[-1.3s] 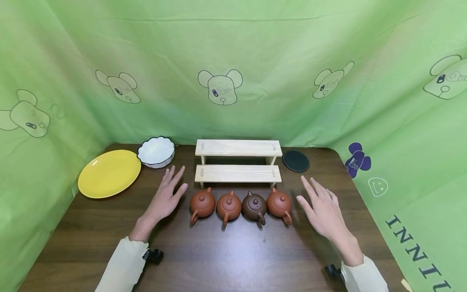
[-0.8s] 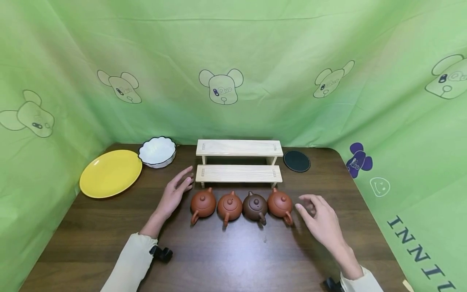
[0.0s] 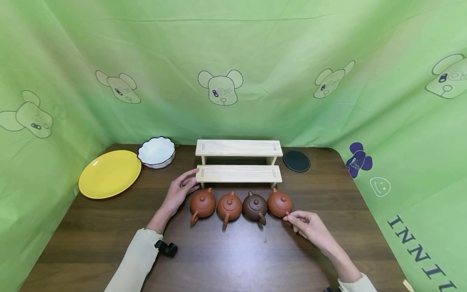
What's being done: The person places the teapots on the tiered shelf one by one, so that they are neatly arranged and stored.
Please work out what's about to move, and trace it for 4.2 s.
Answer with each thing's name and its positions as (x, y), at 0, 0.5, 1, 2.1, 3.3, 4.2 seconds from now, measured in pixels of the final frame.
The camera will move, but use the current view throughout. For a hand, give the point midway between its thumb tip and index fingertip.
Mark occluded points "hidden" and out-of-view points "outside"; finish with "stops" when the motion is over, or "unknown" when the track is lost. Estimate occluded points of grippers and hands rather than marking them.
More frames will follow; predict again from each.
reddish-brown clay teapot: (279, 204) (279, 204) (281, 202) (272, 180) (238, 153) (227, 145)
right hand: (290, 220) (290, 223) (291, 221) (278, 200) (238, 168) (223, 156)

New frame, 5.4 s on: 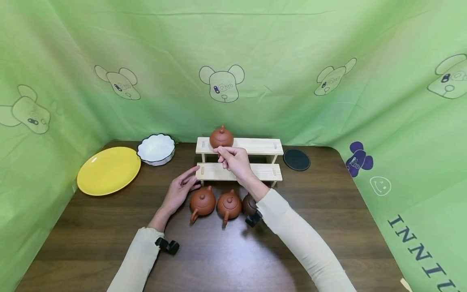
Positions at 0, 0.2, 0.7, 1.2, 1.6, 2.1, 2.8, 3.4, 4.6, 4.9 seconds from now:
right hand: (218, 149) (219, 149) (224, 150) (233, 153) (240, 162) (259, 175) (271, 203) (270, 217) (261, 223) (262, 223)

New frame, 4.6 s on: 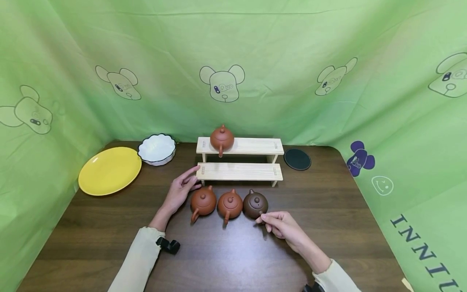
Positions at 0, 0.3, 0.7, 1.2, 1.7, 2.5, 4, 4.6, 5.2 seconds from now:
dark brown clay teapot: (255, 205) (256, 205) (259, 202) (264, 190) (267, 177) (270, 159) (262, 142) stops
right hand: (262, 222) (263, 222) (266, 219) (270, 208) (274, 192) (275, 171) (264, 148) stops

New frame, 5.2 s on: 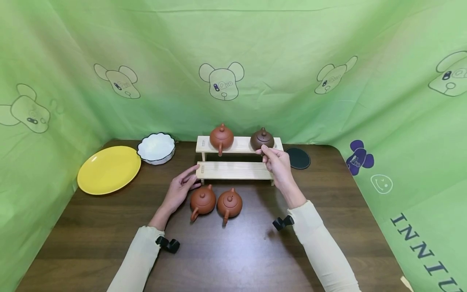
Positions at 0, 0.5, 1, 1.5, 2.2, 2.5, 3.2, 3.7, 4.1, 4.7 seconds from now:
right hand: (263, 149) (268, 150) (273, 157) (265, 177) (251, 203) (243, 216) (232, 224) (230, 225) (235, 221) (237, 220)

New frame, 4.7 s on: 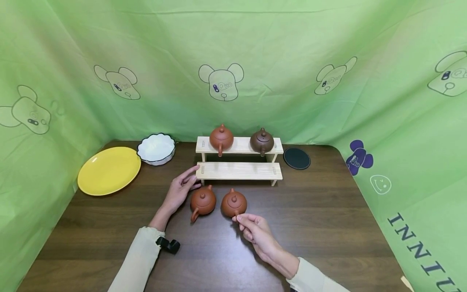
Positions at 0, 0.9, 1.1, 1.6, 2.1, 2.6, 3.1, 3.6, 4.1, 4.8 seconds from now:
reddish-brown clay teapot: (234, 204) (231, 179) (228, 175) (226, 169) (223, 166) stops
right hand: (237, 221) (233, 193) (230, 188) (227, 181) (224, 177) (224, 175) (232, 179) (226, 195) (213, 213) (200, 224)

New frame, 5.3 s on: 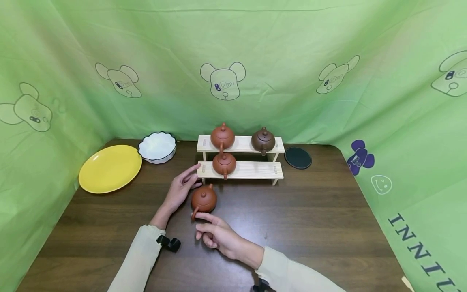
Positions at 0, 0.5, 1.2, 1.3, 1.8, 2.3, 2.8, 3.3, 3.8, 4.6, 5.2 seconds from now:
reddish-brown clay teapot: (204, 200) (203, 201) (203, 202) (203, 202) (204, 203) (207, 204) (214, 204) (229, 204) (241, 203) (261, 180) (257, 171)
right hand: (195, 223) (196, 225) (201, 225) (202, 224) (203, 222) (210, 221) (218, 222) (232, 222) (245, 221) (263, 195) (260, 186)

